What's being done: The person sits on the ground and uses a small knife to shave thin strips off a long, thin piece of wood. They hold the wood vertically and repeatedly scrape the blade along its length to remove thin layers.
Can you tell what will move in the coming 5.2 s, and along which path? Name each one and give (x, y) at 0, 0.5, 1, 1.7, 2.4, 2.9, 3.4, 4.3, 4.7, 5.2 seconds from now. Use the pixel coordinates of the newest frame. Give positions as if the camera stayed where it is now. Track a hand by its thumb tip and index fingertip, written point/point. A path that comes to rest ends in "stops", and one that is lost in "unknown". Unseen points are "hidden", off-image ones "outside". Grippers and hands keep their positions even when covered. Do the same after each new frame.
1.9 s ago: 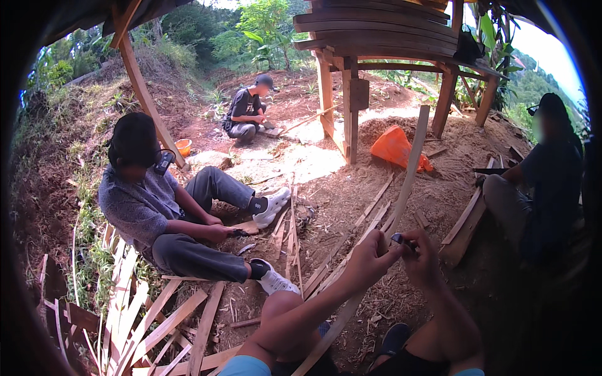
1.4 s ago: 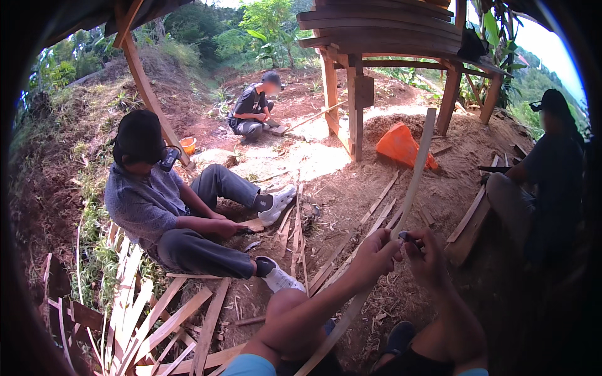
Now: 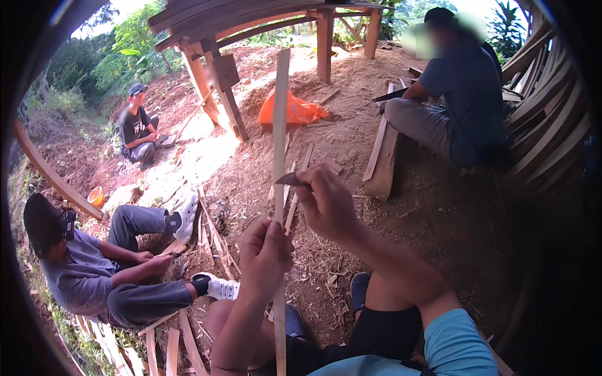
long thin wooden strip: (278, 216) (255, 206) (259, 193) (235, 207) (247, 215) (254, 217) (250, 210) (245, 198) (246, 223) (247, 233)
small knife: (295, 180) (271, 216) (274, 205) (281, 193) (291, 196) (297, 194) (297, 203) (292, 203) (296, 173) (258, 211)
left hand: (272, 224)/(280, 232) (254, 212)/(262, 219) (257, 204)/(261, 211) (237, 219)/(238, 225) (246, 225)/(249, 230) (252, 227)/(265, 231) (246, 223)/(258, 228) (244, 209)/(246, 212) (244, 208)/(252, 213) (244, 212)/(253, 209)
right hand: (294, 192)/(298, 183) (278, 222)/(280, 212) (278, 211)/(281, 204) (283, 205)/(288, 197) (297, 202)/(299, 195) (305, 199)/(307, 191) (301, 210)/(302, 201) (297, 211)/(298, 204) (298, 183)/(297, 179) (267, 215)/(265, 208)

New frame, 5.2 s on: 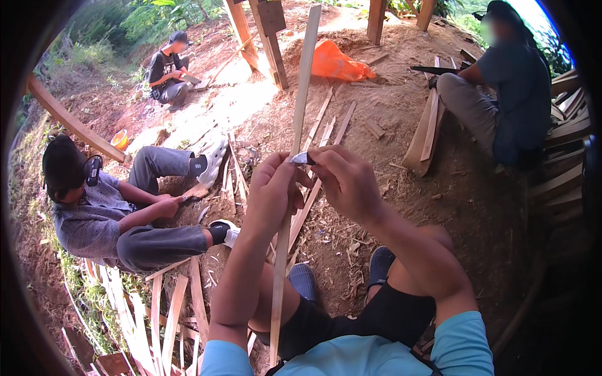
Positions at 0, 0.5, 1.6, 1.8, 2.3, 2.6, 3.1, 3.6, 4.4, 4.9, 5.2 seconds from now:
long thin wooden strip: (290, 183) (297, 170) (311, 166) (304, 167) (302, 169) (304, 166) (310, 170) (321, 172) (307, 170) (294, 155) (314, 147)
small knife: (308, 160) (311, 154) (337, 118) (310, 159) (309, 155) (316, 131) (321, 153) (357, 115) (320, 153) (308, 163) (333, 155)
left hand: (291, 159)/(300, 157) (294, 157)/(303, 156) (307, 157)/(317, 161) (301, 154)/(311, 159) (302, 154)/(312, 160) (302, 147)/(310, 159) (310, 156)/(320, 158) (319, 160)/(327, 174) (304, 155)/(315, 165) (294, 157)/(299, 161) (312, 162)/(314, 165)
right hand: (317, 166)/(316, 158) (317, 162)/(318, 155) (337, 133)/(340, 122) (320, 163)/(321, 154) (319, 158)/(321, 151) (324, 137)/(326, 130) (330, 158)/(332, 148) (360, 125)/(363, 119) (328, 159)/(330, 151) (317, 172)/(323, 162) (336, 168)/(341, 159)

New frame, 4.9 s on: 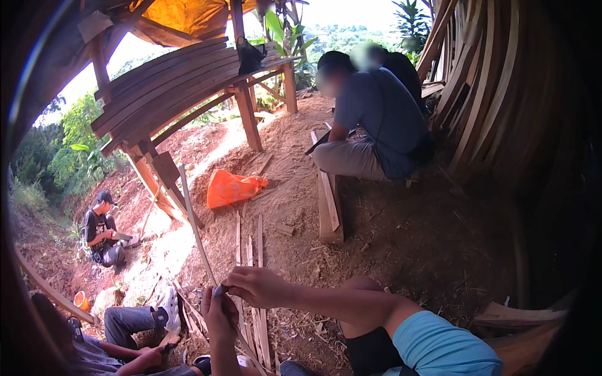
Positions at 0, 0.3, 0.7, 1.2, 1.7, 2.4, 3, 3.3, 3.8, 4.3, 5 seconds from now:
long thin wooden strip: (215, 287) (225, 276) (236, 292) (238, 293) (234, 298) (231, 278) (232, 285) (237, 283) (243, 300) (237, 300) (234, 289)
small knife: (224, 289) (236, 277) (242, 281) (241, 275) (242, 283) (254, 275) (254, 281) (252, 274) (247, 281) (242, 288) (244, 291)
left hand: (216, 288)/(221, 289) (229, 286)/(232, 288) (233, 291)/(242, 290) (233, 287)/(242, 290) (229, 291)/(239, 294) (226, 283)/(240, 289) (232, 286)/(241, 290) (237, 287)/(247, 290) (237, 288)/(250, 290) (232, 291)/(243, 295) (230, 295)/(241, 296)
right hand: (232, 292)/(233, 285) (243, 285)/(244, 277) (249, 284)/(250, 279) (251, 271)/(251, 264) (251, 284)/(250, 277) (256, 284)/(253, 274) (256, 284)/(255, 275) (254, 280)/(253, 271) (252, 284)/(250, 276) (249, 289)/(248, 283) (254, 294)/(253, 288)

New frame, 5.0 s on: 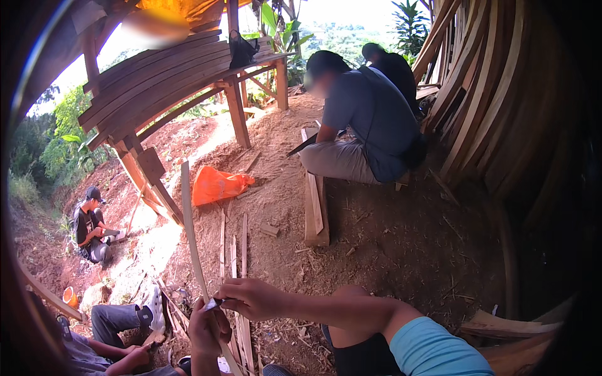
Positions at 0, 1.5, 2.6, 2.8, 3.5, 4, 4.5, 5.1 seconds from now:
small knife: (215, 303) (215, 284) (213, 295) (212, 295) (212, 293) (209, 283) (208, 298) (211, 285)
right hand: (226, 305)/(225, 299) (221, 287)/(218, 280) (220, 296)/(217, 289) (219, 297)/(216, 290) (220, 294)/(216, 289) (213, 287)/(214, 280) (216, 302)/(213, 294) (218, 289)/(218, 282)

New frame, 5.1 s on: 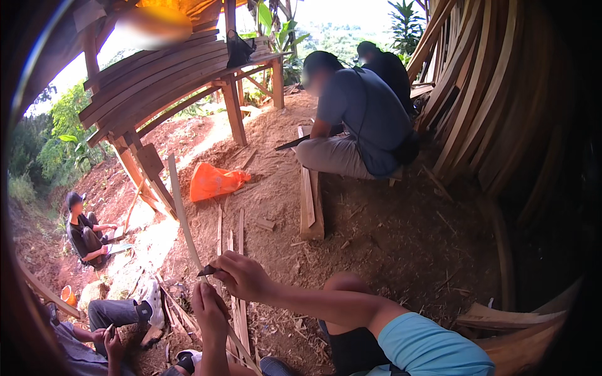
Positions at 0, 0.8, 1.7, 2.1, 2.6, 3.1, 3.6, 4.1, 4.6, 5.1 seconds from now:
long thin wooden strip: (203, 279) (219, 295) (214, 294) (217, 292) (207, 288) (226, 290) (222, 294) (230, 294) (230, 301) (205, 313)
small knife: (210, 270) (241, 270) (245, 276) (222, 273) (243, 274) (256, 264) (248, 270) (265, 267) (267, 258) (277, 267)
left hand: (202, 284)/(212, 294) (214, 285)/(224, 290) (209, 283)/(219, 292) (214, 285)/(220, 291) (205, 280)/(217, 289) (218, 275)/(235, 287) (218, 277)/(235, 280) (233, 278)/(242, 280) (245, 289)/(242, 294) (215, 303)/(217, 305)
right hand: (217, 274)/(217, 267) (213, 266)/(218, 259) (214, 269)/(217, 270) (216, 272)/(217, 263) (226, 271)/(227, 274) (235, 257)/(237, 256) (231, 259)/(232, 259) (244, 233)/(242, 238) (245, 229)/(246, 229) (247, 228)/(249, 227)

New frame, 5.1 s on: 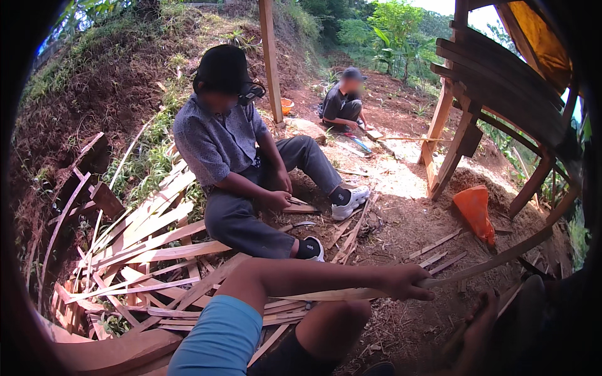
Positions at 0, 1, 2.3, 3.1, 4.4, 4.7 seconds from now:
long thin wooden strip: (409, 286) (434, 309) (420, 268) (427, 273) (437, 293) (434, 290)
small knife: (461, 331) (484, 313) (435, 267) (444, 269) (452, 290) (452, 287)
left hand: (428, 296)/(419, 294) (439, 306)/(434, 311) (426, 254)/(428, 263) (432, 261)/(433, 270) (449, 281)/(448, 290) (445, 276)/(443, 286)
right hand: (492, 291)/(491, 291) (480, 315)/(484, 310) (438, 275)/(442, 272) (443, 278)/(448, 274) (454, 296)/(459, 296) (450, 297)/(455, 295)

